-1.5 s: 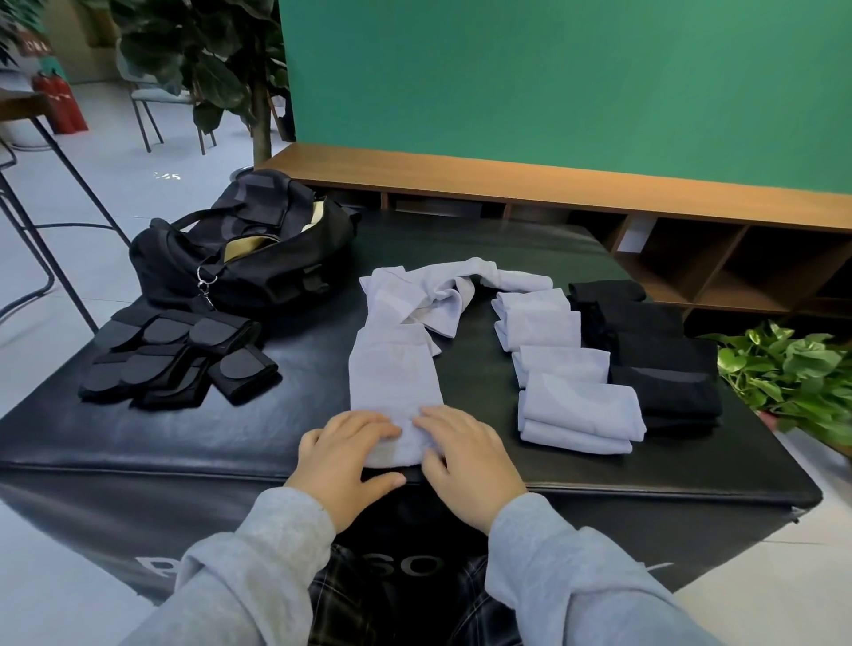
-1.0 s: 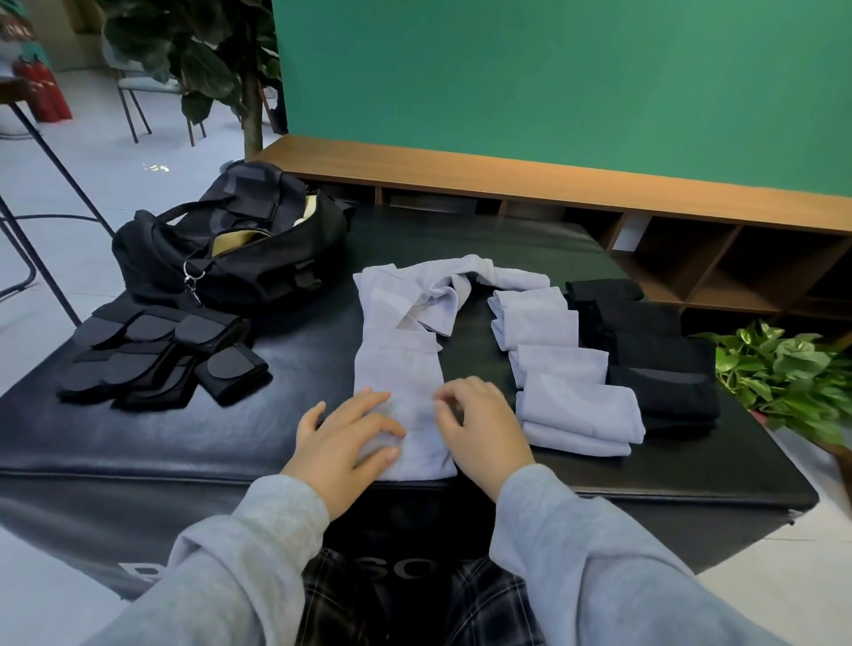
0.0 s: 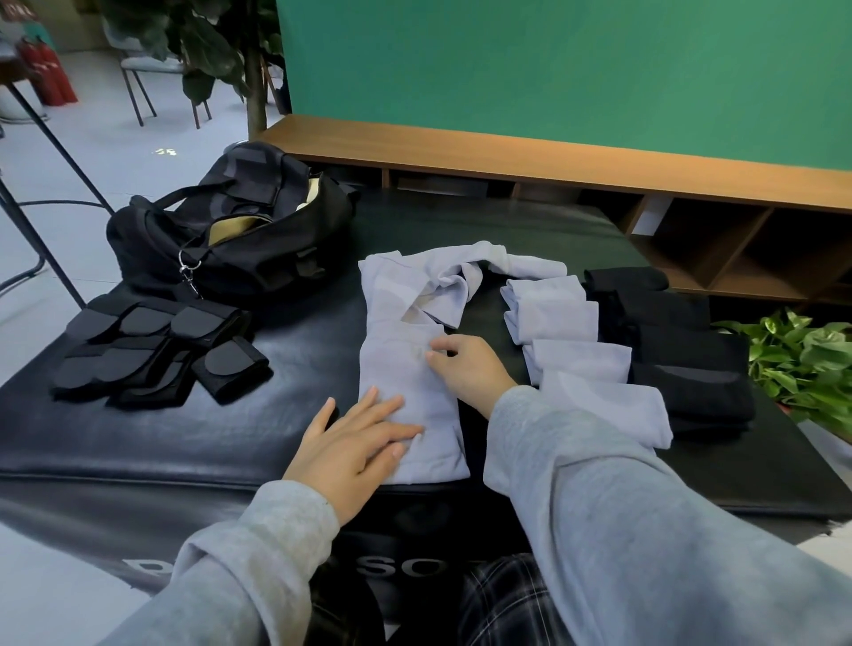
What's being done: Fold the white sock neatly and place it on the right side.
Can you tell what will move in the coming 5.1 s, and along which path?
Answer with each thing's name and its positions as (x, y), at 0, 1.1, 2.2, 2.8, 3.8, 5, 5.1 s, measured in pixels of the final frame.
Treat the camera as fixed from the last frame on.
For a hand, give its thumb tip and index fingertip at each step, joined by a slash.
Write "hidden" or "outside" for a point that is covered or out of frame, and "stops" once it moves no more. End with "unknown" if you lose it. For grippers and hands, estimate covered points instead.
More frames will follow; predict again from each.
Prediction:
white sock: (410, 400) (414, 426) (418, 400) (417, 401) (419, 425) (416, 417) (415, 416)
left hand: (401, 442)/(429, 427) (411, 449)/(394, 379) (415, 433)/(398, 347) (412, 424)/(398, 347) (391, 435)/(384, 421) (387, 423)/(388, 416) (387, 417)/(386, 412)
right hand: (427, 351)/(431, 353) (438, 413)/(412, 384) (440, 381)/(434, 378) (429, 370)/(437, 339) (449, 449)/(447, 421) (439, 447)/(424, 416) (444, 439)/(428, 421)

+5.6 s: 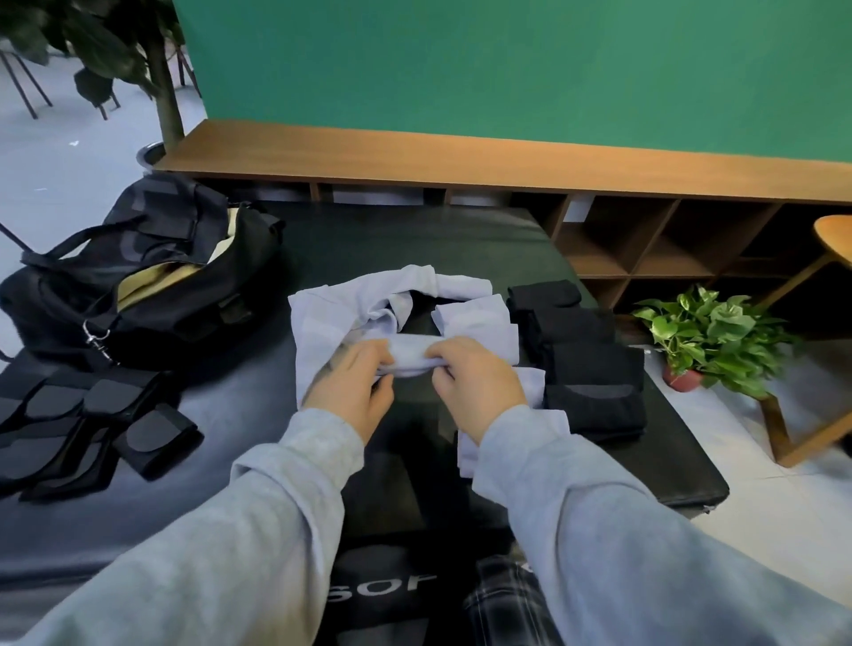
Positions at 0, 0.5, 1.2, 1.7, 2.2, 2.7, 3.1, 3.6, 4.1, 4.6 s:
white sock: (410, 354) (471, 290) (469, 300) stops
white sock: (319, 340) (319, 340) (319, 340) (337, 362) (334, 404) (332, 426) (345, 430) (320, 416) (327, 421) (326, 418)
left hand: (387, 379)/(390, 351) (454, 331)/(464, 303) (441, 313)/(444, 298) (317, 390)/(321, 355) (309, 445)/(316, 397) (293, 454)/(265, 395) (314, 421)/(313, 371) (344, 527)/(356, 445) (327, 504)/(337, 502) (318, 480)/(322, 462)
right hand: (440, 361)/(427, 347) (504, 307)/(489, 292) (483, 311)/(489, 322) (400, 365)/(398, 341) (347, 470)/(346, 410) (348, 487)/(341, 450) (365, 488)/(343, 456) (372, 479)/(353, 453) (357, 499)/(363, 484) (368, 465)/(376, 472)

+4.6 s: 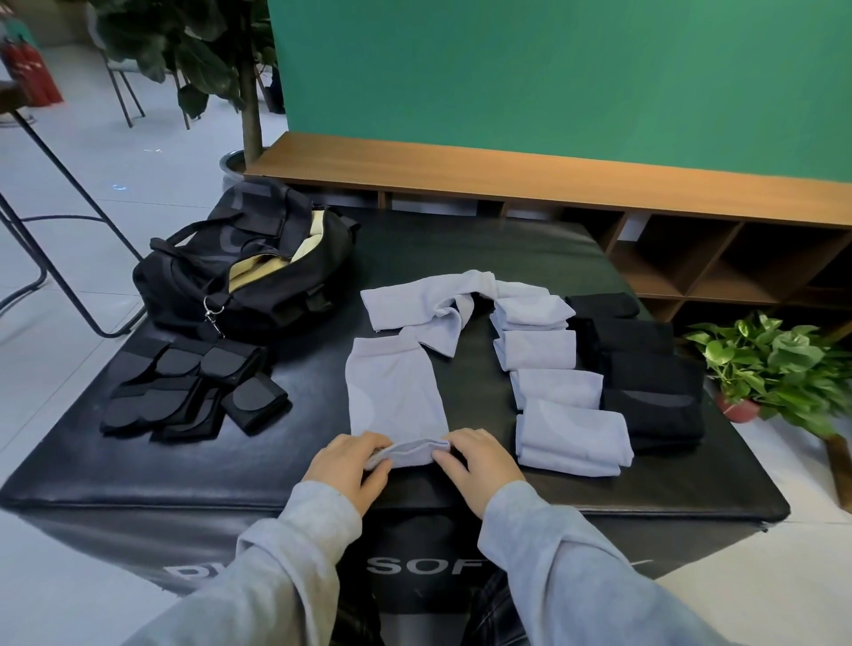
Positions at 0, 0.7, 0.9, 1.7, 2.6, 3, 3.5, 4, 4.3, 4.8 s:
white sock: (397, 401) (396, 400) (396, 397) (394, 396) (402, 404) (400, 403) (398, 394) (398, 392) (403, 402) (403, 420)
left hand: (389, 454)/(392, 439) (360, 438)/(367, 412) (360, 455)/(391, 441) (357, 459)/(384, 432) (355, 437)/(356, 411) (365, 425)/(368, 428) (360, 438)/(361, 416) (348, 443)/(366, 409) (357, 430)/(362, 401) (354, 417)/(349, 406)
right hand: (435, 445)/(440, 454) (440, 428)/(442, 433) (441, 430)/(449, 431) (452, 448)/(427, 421) (438, 428)/(446, 407) (439, 430)/(444, 429) (445, 434)/(436, 405) (445, 431)/(433, 396) (447, 424)/(439, 422) (445, 419)/(450, 423)

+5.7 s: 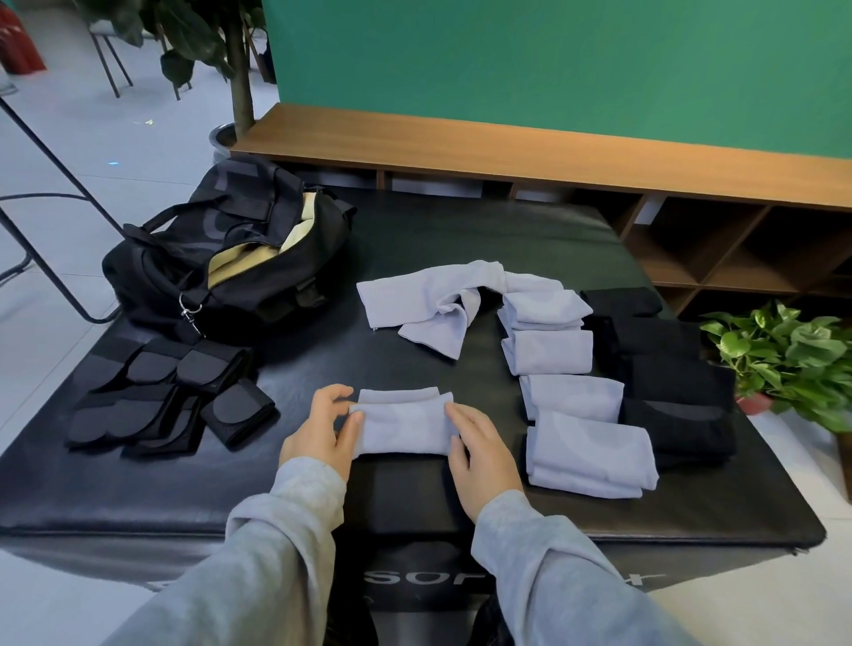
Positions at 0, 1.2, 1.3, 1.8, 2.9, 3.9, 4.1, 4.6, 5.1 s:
white sock: (402, 424) (398, 417) (401, 416) (413, 410) (560, 345) (551, 351) stops
white sock: (421, 290) (421, 290) (421, 290) (421, 290) (421, 290) (425, 292) (423, 293) (402, 300) (381, 360)
white sock: (442, 328) (442, 328) (442, 328) (442, 328) (442, 328) (442, 328) (438, 330) (430, 333) (445, 378)
left hand: (352, 412)/(348, 390) (348, 415)/(349, 383) (356, 412)/(352, 385) (388, 402)/(384, 396) (522, 337)/(537, 331) (412, 344)/(415, 327) (408, 340)/(401, 314) (388, 355)/(371, 325) (382, 446)/(408, 422)
right hand: (456, 437)/(446, 403) (441, 431)/(437, 398) (440, 430)/(442, 399) (438, 414)/(468, 372) (602, 339)/(589, 318) (542, 358)/(541, 344) (527, 360)/(525, 346) (508, 379)/(504, 362) (429, 441)/(421, 407)

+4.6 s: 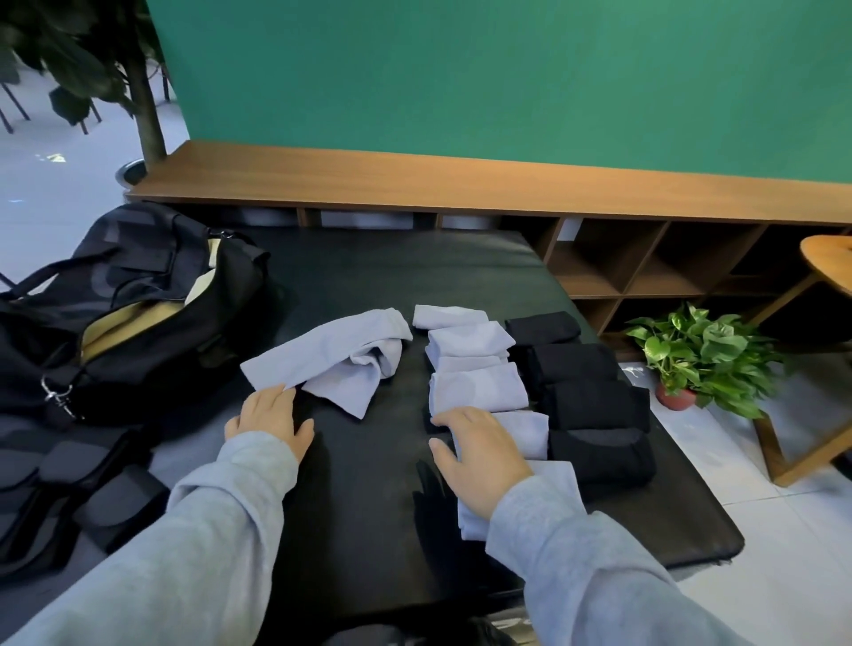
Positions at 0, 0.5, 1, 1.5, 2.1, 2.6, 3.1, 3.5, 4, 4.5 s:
white sock: (324, 348) (293, 425) (299, 451) (279, 438) (277, 438) (293, 482) (295, 461) (298, 456) stops
white sock: (353, 382) (361, 440) (367, 442) (357, 417) (348, 373) (350, 385) stops
left hand: (307, 413)/(288, 380) (295, 528)/(322, 496) (317, 591)/(311, 516) (287, 534)/(275, 492) (267, 537)/(288, 500) (310, 597)/(312, 543) (282, 547)/(267, 496) (250, 504)/(241, 477) (279, 548)/(284, 524) (263, 558)/(281, 516)
right hand: (430, 431)/(428, 410) (347, 515)/(338, 475) (345, 526)/(340, 457) (334, 530)/(348, 493) (326, 449)/(332, 398) (339, 566)/(326, 546) (345, 517)/(352, 521) (340, 488)/(355, 504) (340, 518)/(335, 497) (341, 505)/(321, 485)

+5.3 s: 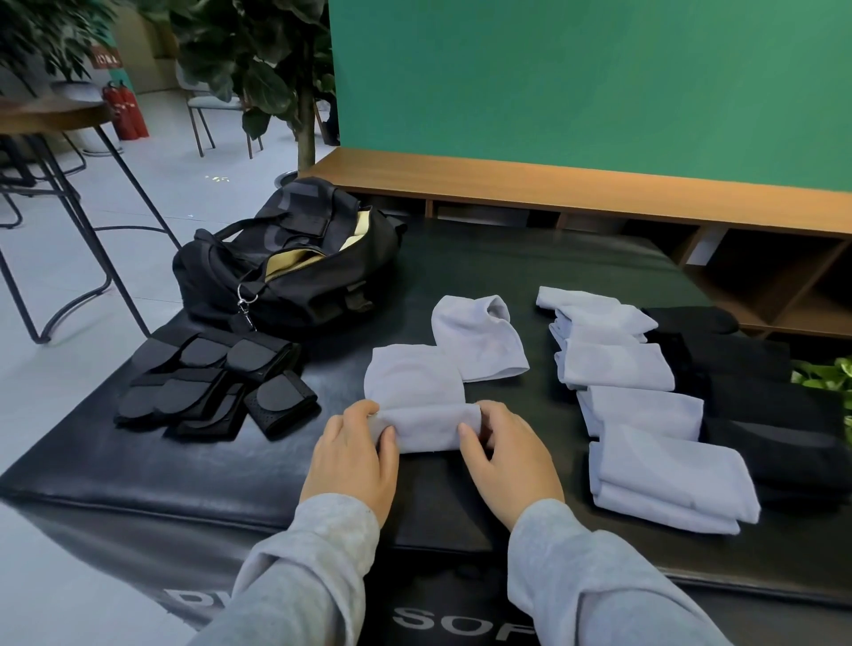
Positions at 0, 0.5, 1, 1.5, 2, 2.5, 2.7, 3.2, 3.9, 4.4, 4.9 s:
white sock: (419, 402) (417, 397) (416, 397) (422, 400) (419, 420) (413, 412) (417, 416) (449, 463) (478, 478) (482, 482) (550, 423)
left hand: (387, 424)/(371, 401) (387, 436)/(392, 422) (374, 454)/(385, 414) (379, 442)/(384, 416) (379, 422)/(367, 397) (412, 436)/(394, 412) (411, 444)/(393, 395) (429, 475)/(418, 436) (460, 451)/(429, 443) (456, 468)/(458, 450) (526, 416)/(538, 375)
right hand: (463, 420)/(468, 415) (458, 426)/(457, 402) (468, 430)/(451, 400) (479, 414)/(472, 417) (475, 413)/(473, 423) (447, 433)/(448, 385) (455, 441)/(445, 401) (466, 480)/(479, 437) (516, 459)/(522, 446) (511, 485)/(532, 478) (583, 423)/(597, 422)

